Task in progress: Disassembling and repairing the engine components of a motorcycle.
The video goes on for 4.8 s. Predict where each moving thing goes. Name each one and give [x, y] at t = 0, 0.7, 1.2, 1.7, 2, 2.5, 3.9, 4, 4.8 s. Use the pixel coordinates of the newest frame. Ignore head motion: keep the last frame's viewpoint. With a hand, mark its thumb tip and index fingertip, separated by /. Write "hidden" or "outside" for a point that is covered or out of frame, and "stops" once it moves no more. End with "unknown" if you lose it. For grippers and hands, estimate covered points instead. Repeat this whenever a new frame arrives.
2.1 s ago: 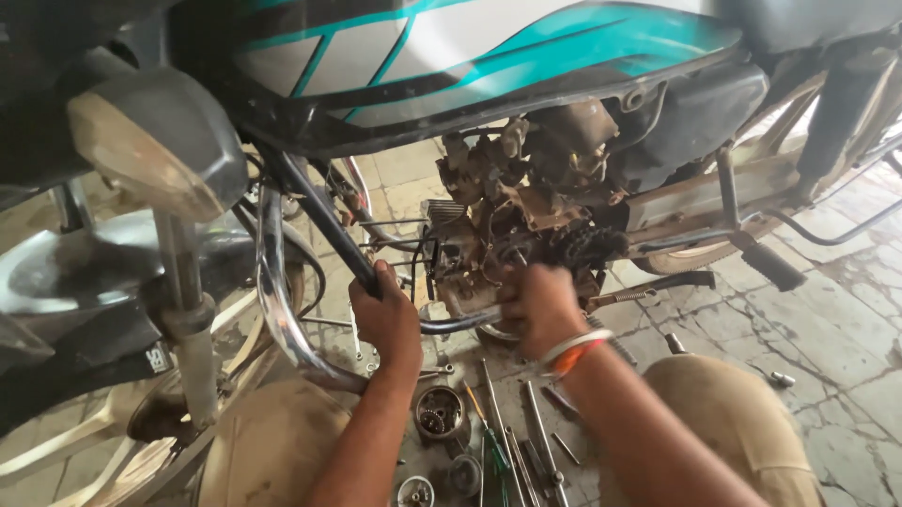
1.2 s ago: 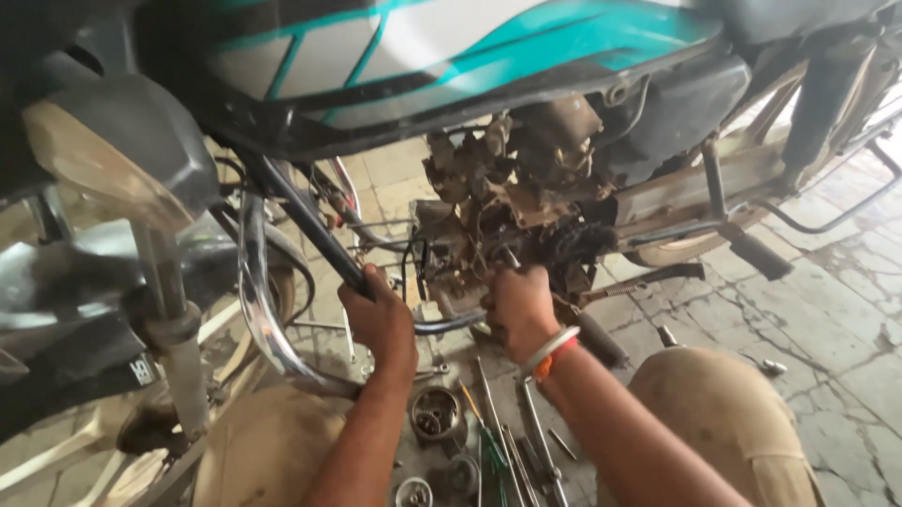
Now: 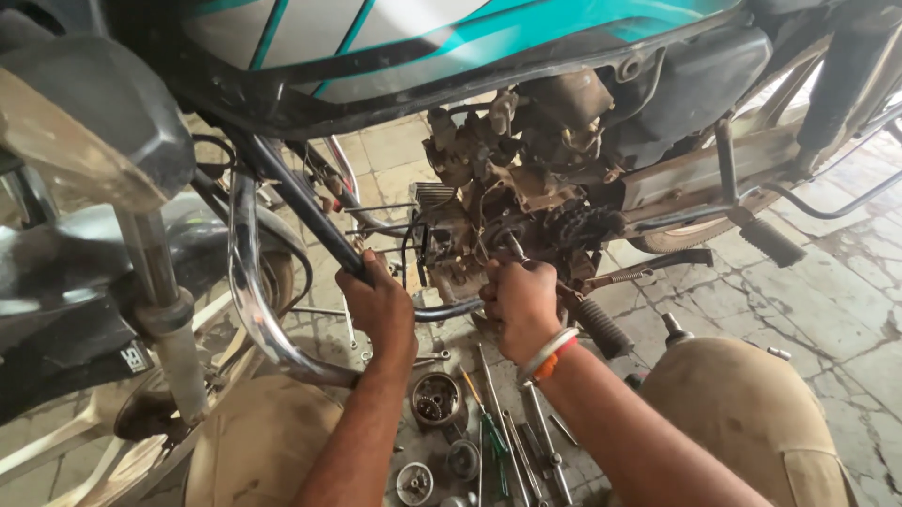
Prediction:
dark-handled screwdriver: [495, 268] [489, 278] [458, 253] [499, 281] [509, 289] [517, 275] [511, 298] [510, 301] [523, 279]
right hand: [495, 263]/[491, 268] [488, 282]/[481, 278] [450, 261]/[447, 252] [504, 289]/[492, 283] [514, 294]/[509, 303] [529, 278]/[525, 282] [510, 311]/[513, 292] [504, 311]/[511, 295] [521, 293]/[527, 277]

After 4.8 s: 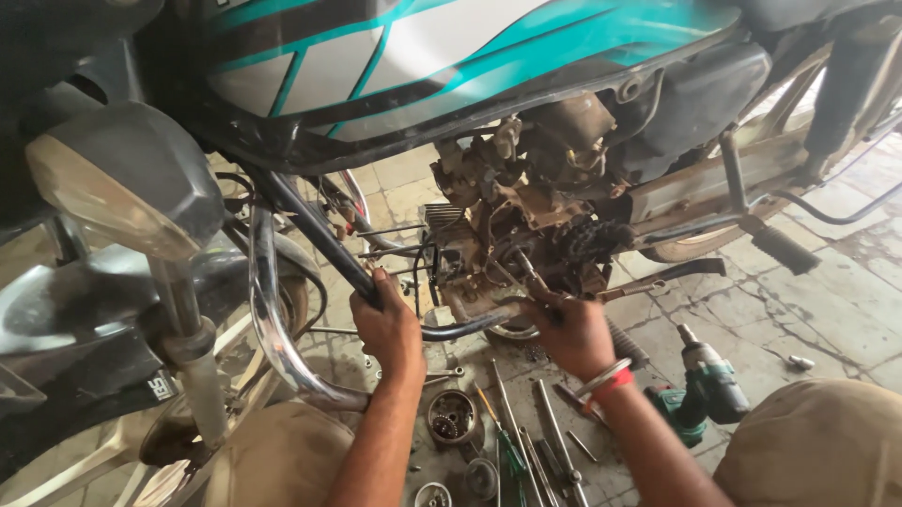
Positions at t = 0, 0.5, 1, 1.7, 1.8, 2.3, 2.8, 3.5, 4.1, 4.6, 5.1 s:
dark-handled screwdriver: [527, 294] [528, 297] [509, 302] [530, 288] [524, 289] [512, 301] [517, 293] [489, 313] [503, 326] stops
left hand: [382, 271]/[386, 286] [381, 272]/[386, 284] [383, 270]/[386, 285] [381, 268]/[382, 279] [381, 268]/[382, 282] [382, 279]/[380, 288] [463, 303]/[470, 314] [464, 266]/[496, 281] [493, 289]/[510, 294] stops
right hand: [526, 308]/[532, 292] [525, 313]/[528, 295] [502, 314]/[509, 297] [531, 306]/[529, 289] [520, 303]/[524, 288] [501, 305]/[507, 301] [515, 309]/[520, 296] [481, 337]/[485, 329] [503, 336]/[500, 322] [501, 333]/[499, 316] [505, 332]/[504, 314]

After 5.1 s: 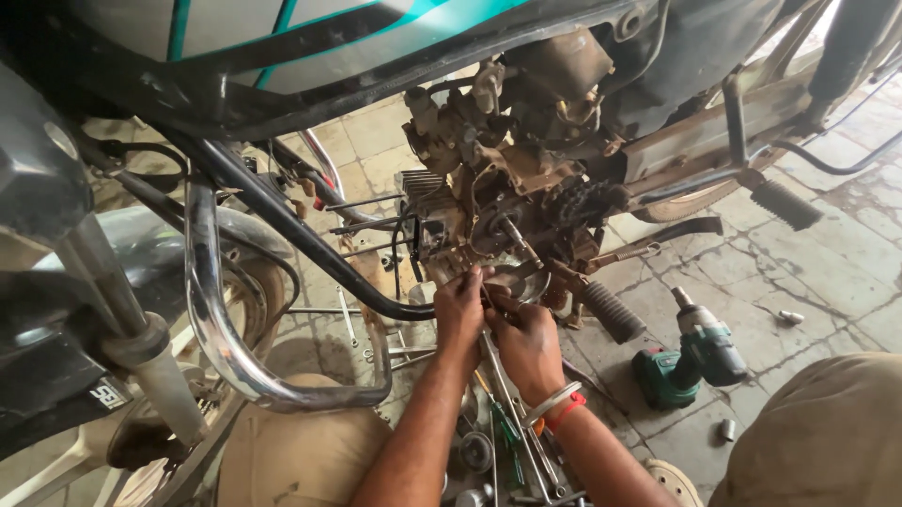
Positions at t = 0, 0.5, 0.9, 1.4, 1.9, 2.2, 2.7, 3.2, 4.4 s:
dark-handled screwdriver: [490, 304] [490, 305] [478, 300] [480, 298] [459, 291] [464, 293] [492, 299] [495, 297] [486, 295]
left hand: [475, 266]/[495, 271] [471, 268]/[485, 274] [465, 271]/[482, 273] [470, 277]/[478, 282] [348, 256]/[335, 268] [344, 248]/[345, 258] [338, 243]/[350, 261] [336, 239]/[360, 262] [339, 243]/[357, 261]
right hand: [491, 312]/[489, 291] [496, 316]/[491, 296] [488, 307]/[472, 301] [495, 302]/[484, 304] [457, 300]/[448, 306] [461, 302]/[456, 301] [501, 325]/[499, 300] [505, 320]/[501, 295] [501, 298]/[483, 301]

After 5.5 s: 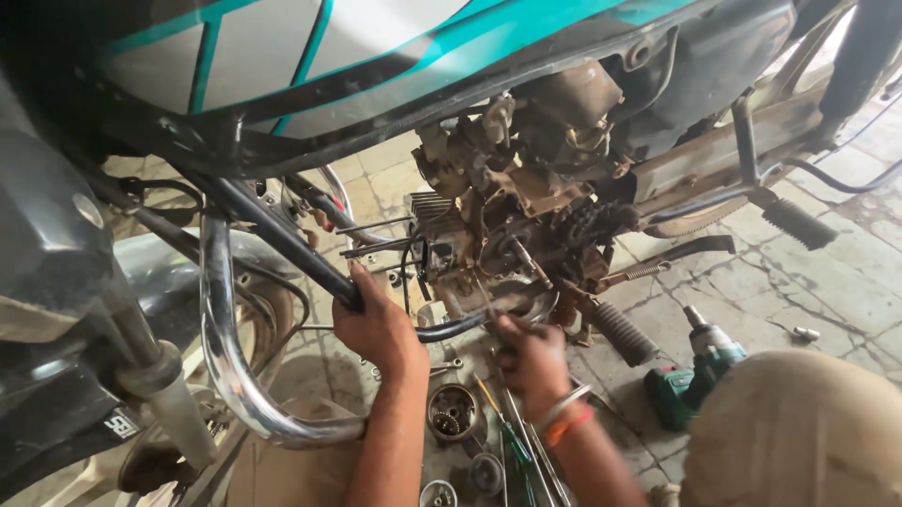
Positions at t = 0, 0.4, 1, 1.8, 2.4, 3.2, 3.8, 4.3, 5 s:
dark-handled screwdriver: [493, 310] [475, 315] [481, 310] [499, 308] [480, 315] [469, 310] [486, 306] [495, 308] [480, 313]
right hand: [503, 318]/[494, 316] [479, 319]/[467, 321] [483, 318]/[477, 324] [507, 311]/[497, 317] [482, 321]/[474, 331] [469, 316]/[458, 322] [490, 313]/[479, 313] [501, 317]/[485, 318] [483, 320]/[476, 335]

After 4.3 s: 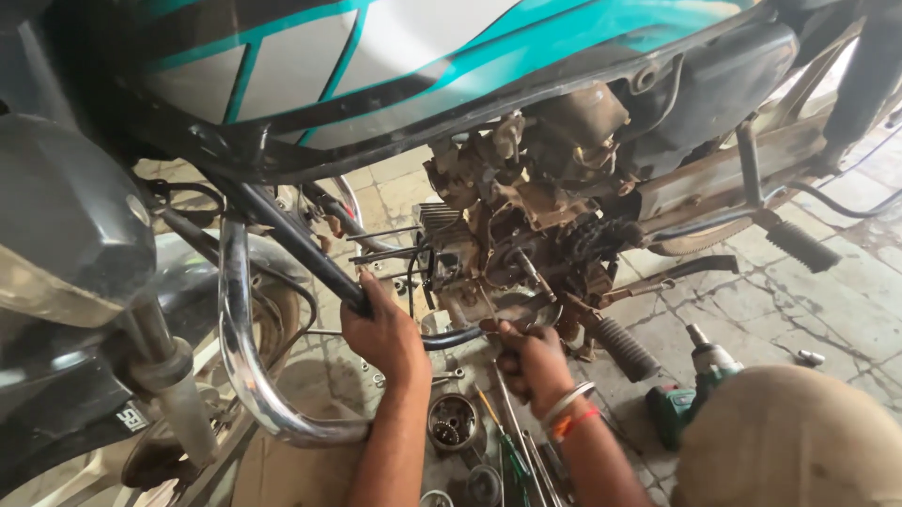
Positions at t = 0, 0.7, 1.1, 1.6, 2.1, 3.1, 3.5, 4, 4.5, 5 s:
dark-handled screwdriver: [498, 317] [482, 321] [472, 328] [502, 321] [487, 320] [491, 314] [502, 313] [493, 316] stops
right hand: [503, 326]/[488, 327] [486, 328]/[478, 342] [475, 335]/[462, 346] [508, 323]/[502, 336] [494, 326]/[478, 329] [497, 321]/[484, 327] [509, 317]/[492, 323] [499, 321]/[485, 329] [501, 327]/[488, 340] [502, 326]/[494, 339]

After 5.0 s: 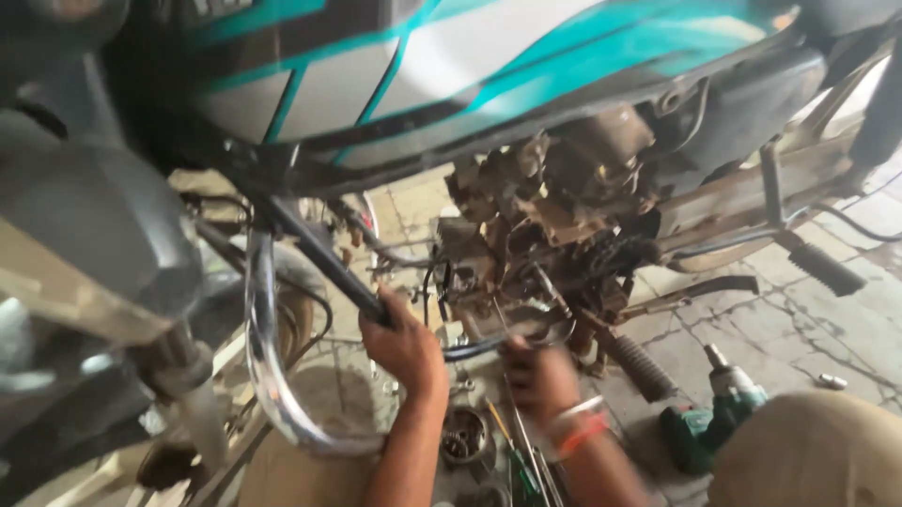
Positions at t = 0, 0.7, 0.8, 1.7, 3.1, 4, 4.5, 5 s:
left hand: [384, 283]/[393, 293] [382, 281]/[391, 293] [380, 280]/[390, 293] [380, 284]/[387, 294] [452, 310]/[398, 330] [512, 291]/[505, 306] [505, 304]/[514, 315] [505, 304]/[516, 312]
right hand: [513, 337]/[505, 349] [519, 326]/[514, 342] [517, 322]/[510, 338] [509, 328]/[499, 343] [514, 324]/[507, 332] [509, 316]/[514, 331] [506, 314]/[497, 325] [506, 316]/[491, 326]

